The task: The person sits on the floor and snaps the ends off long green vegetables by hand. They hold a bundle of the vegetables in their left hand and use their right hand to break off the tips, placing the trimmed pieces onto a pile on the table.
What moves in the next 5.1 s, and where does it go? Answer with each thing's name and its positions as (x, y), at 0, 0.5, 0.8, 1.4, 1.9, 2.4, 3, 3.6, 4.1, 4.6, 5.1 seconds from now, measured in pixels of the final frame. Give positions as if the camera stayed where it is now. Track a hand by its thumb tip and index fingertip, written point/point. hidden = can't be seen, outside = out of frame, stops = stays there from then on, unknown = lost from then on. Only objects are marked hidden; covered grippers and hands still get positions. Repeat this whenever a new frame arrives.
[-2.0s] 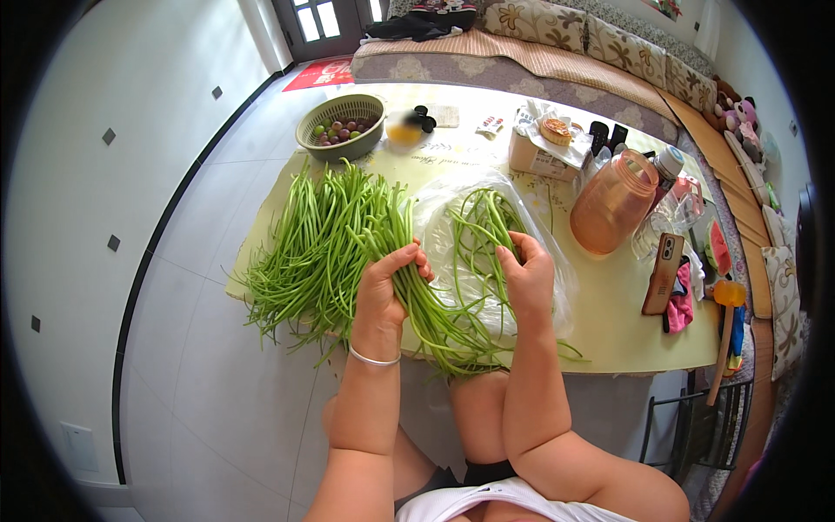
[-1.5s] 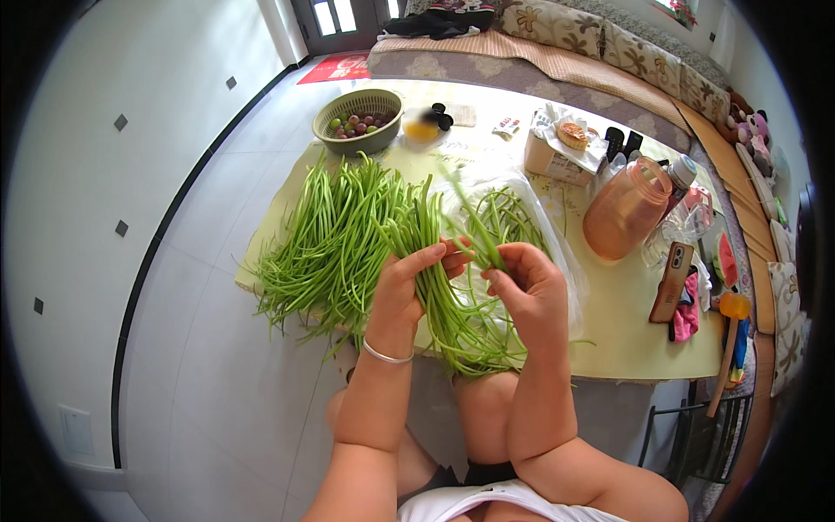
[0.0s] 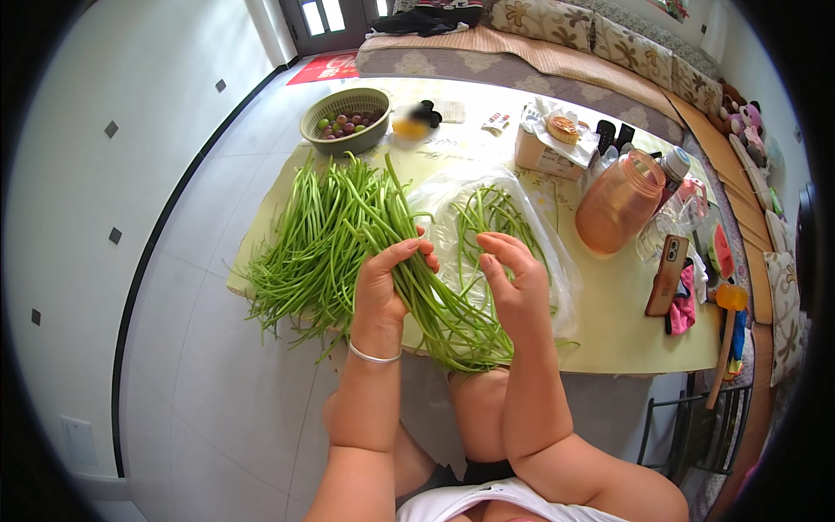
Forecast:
thick bundle of long green stalks: (417, 284) (422, 287) (418, 285) (423, 289) (423, 287) (426, 285) (427, 284) (404, 284) (208, 196) (288, 230) (290, 246)
left hand: (408, 243)/(418, 229) (423, 250)/(427, 230) (417, 249)/(420, 234) (421, 251)/(423, 236) (411, 256)/(423, 232) (420, 246)/(425, 231) (432, 255)/(430, 233) (346, 246)/(347, 217) (190, 68)/(217, 51) (320, 188)/(313, 189) (342, 191)/(320, 180)
right hand: (482, 261)/(482, 240) (434, 284)/(433, 236) (477, 260)/(486, 240) (494, 254)/(487, 240) (468, 274)/(459, 272) (470, 269)/(462, 265) (442, 285)/(435, 246) (452, 273)/(457, 290) (466, 267)/(475, 269) (468, 266)/(475, 261) (474, 258)/(477, 252)

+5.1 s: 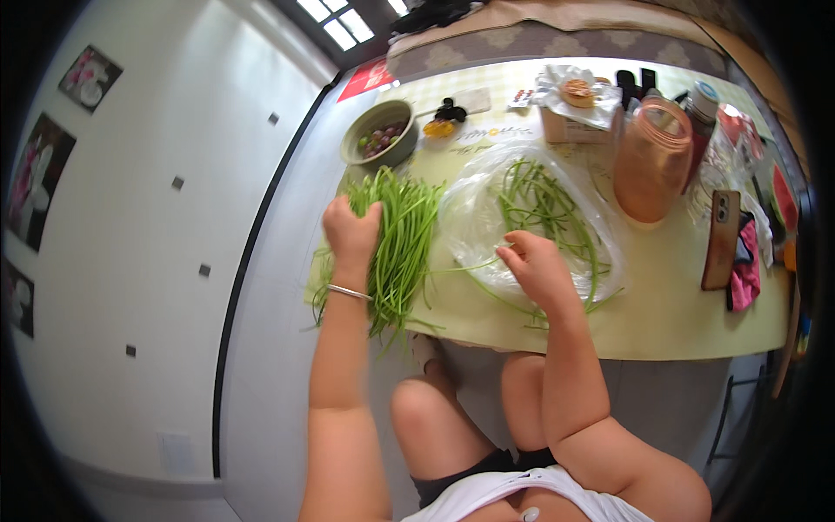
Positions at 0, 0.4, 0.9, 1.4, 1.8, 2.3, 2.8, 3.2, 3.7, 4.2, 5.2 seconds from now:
thin bundle of long green stalks: hidden hidden (500, 294) (503, 299) (488, 282) (491, 279) (500, 278) (481, 288) (472, 298) stops
left hand: (378, 205)/(358, 200) (523, 289)/(519, 262) (499, 281)/(488, 262) (486, 270)/(491, 261) (465, 253)/(479, 242) (470, 259)/(482, 253) (488, 266)/(501, 264) (443, 256)/(459, 254) (447, 256)/(465, 252) (459, 256)/(482, 243) (455, 260)/(463, 262)
right hand: (503, 249)/(510, 241) (543, 227)/(558, 210) (537, 244)/(550, 220) (523, 238)/(523, 227) (489, 268)/(485, 264) (488, 261)/(488, 254) (491, 260)/(497, 249) (482, 266)/(485, 259) (514, 246)/(519, 235) (472, 278)/(474, 276) (492, 246)/(500, 240)

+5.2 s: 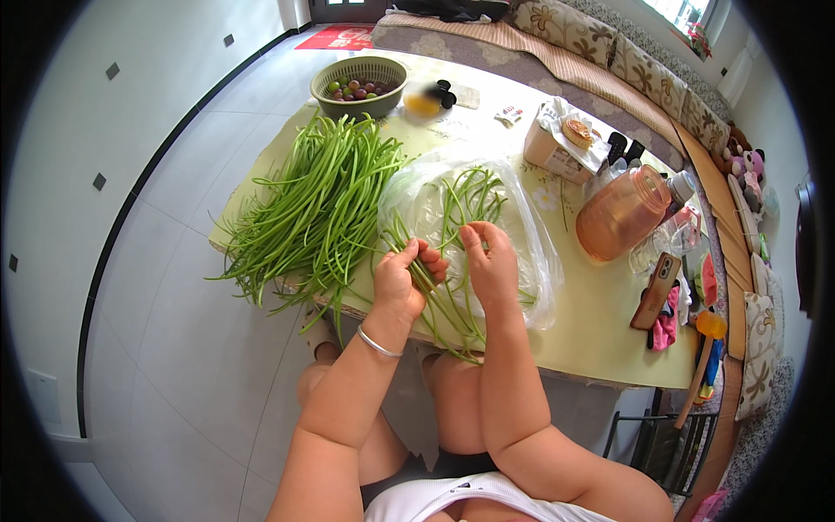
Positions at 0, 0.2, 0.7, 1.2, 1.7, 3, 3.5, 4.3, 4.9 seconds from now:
left hand: (412, 239)/(422, 245) (414, 240)/(423, 245) (421, 243)/(428, 245) (418, 243)/(426, 246) (425, 239)/(439, 238) (430, 242)/(440, 237) (420, 233)/(423, 241) (429, 234)/(439, 233) (375, 219)/(426, 234)
right hand: (461, 236)/(466, 233) (456, 247)/(469, 237) (458, 254)/(470, 247) (480, 244)/(484, 238) (450, 286)/(452, 282) (468, 252)/(475, 248) (462, 270)/(469, 262) (465, 241)/(456, 226) (468, 258)/(475, 257)

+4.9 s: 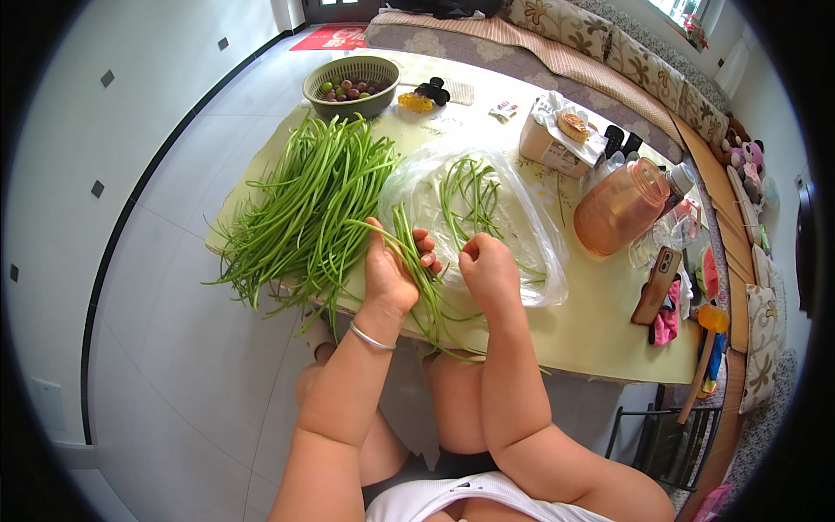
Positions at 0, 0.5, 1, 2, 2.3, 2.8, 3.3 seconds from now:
left hand: (369, 220)/(421, 233) (384, 219)/(426, 232) (424, 240)/(439, 242) (382, 223)/(438, 242) (391, 223)/(439, 237) (387, 226)/(429, 232) (425, 241)/(430, 247)
right hand: (463, 256)/(471, 255) (453, 307)/(446, 286) (461, 247)/(465, 221) (470, 243)/(467, 236) (435, 266)/(437, 252) (421, 285)/(416, 258) (456, 247)/(464, 221)

